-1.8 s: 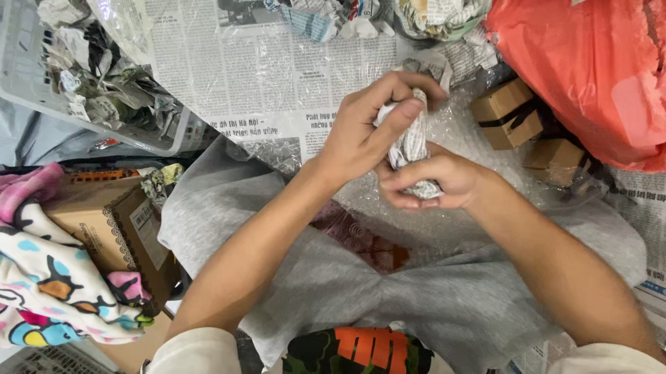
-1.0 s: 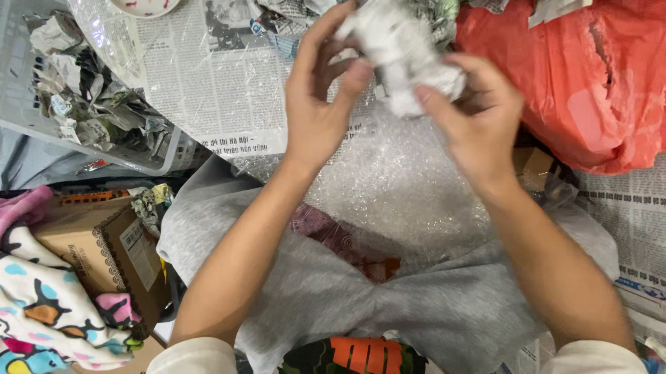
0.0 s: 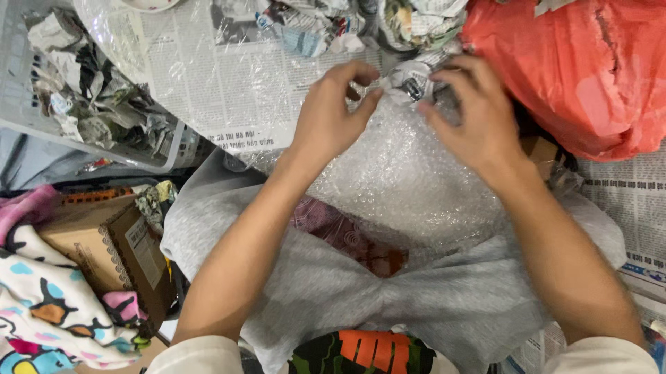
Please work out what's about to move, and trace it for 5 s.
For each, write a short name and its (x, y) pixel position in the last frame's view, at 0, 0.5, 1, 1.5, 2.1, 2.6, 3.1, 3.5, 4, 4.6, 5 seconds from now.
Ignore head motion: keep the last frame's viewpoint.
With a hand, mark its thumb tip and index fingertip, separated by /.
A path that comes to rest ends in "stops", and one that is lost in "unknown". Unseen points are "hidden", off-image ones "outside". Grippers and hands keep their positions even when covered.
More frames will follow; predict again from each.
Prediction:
stack of newspaper sheets: (552, 4) (599, 1) outside outside (435, 90) (408, 80) (396, 93) (400, 100) (403, 105) (423, 156) (411, 153)
left hand: (378, 92)/(375, 72) (379, 123)/(377, 102) (386, 127)/(384, 108) (387, 125)/(387, 109) (362, 83)/(404, 82) (359, 95)/(362, 79) (316, 66)/(332, 42) (349, 106)/(349, 83) (317, 103)/(345, 95) (369, 150)/(369, 132) (356, 138)/(347, 124)
right hand: (425, 108)/(434, 82) (506, 42)/(529, 24) outside outside (473, 136)/(509, 88) (449, 126)/(492, 44) (435, 115)/(440, 82) (446, 96)/(461, 61) (485, 77)/(512, 30) (510, 85)/(494, 53) (498, 83)/(482, 60)

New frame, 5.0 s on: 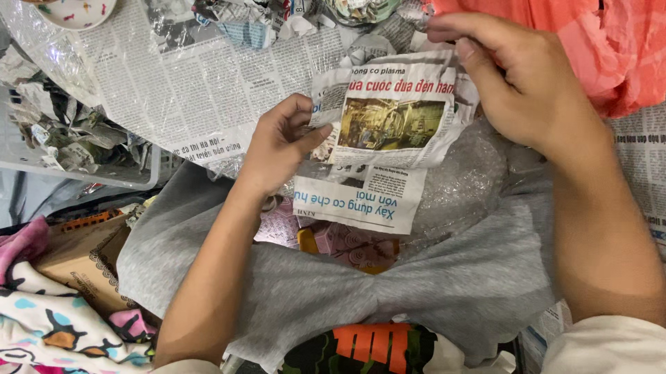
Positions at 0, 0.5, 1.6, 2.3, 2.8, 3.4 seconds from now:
stack of newspaper sheets: (380, 140) (369, 132) (377, 135) (352, 139) (339, 148) (332, 142)
left hand: (329, 131)/(316, 118) (319, 123)/(312, 110) (321, 234)/(354, 194) (319, 122)/(290, 99) (307, 168)/(285, 155) (302, 162)/(310, 148)
right hand: (460, 45)/(437, 22) (438, 81)/(432, 45) (422, 170)/(401, 150) (395, 111)/(395, 55) (376, 135)/(382, 77) (423, 82)/(423, 72)

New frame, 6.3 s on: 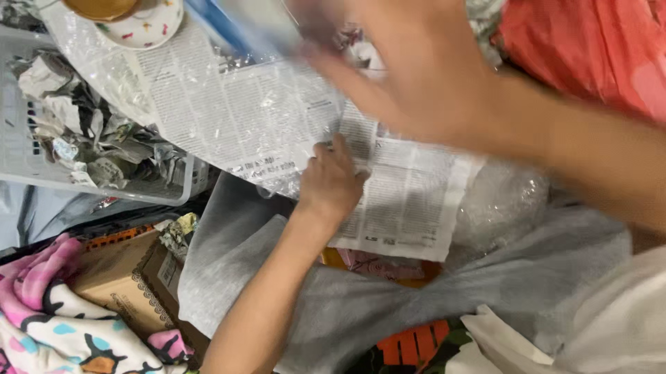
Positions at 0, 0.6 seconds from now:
small white bowl with blue rim: (248, 23) (402, 166)
left hand: (367, 172)/(333, 133) (344, 167)/(344, 154)
right hand: (337, 68)/(335, 40) (430, 195)/(419, 183)

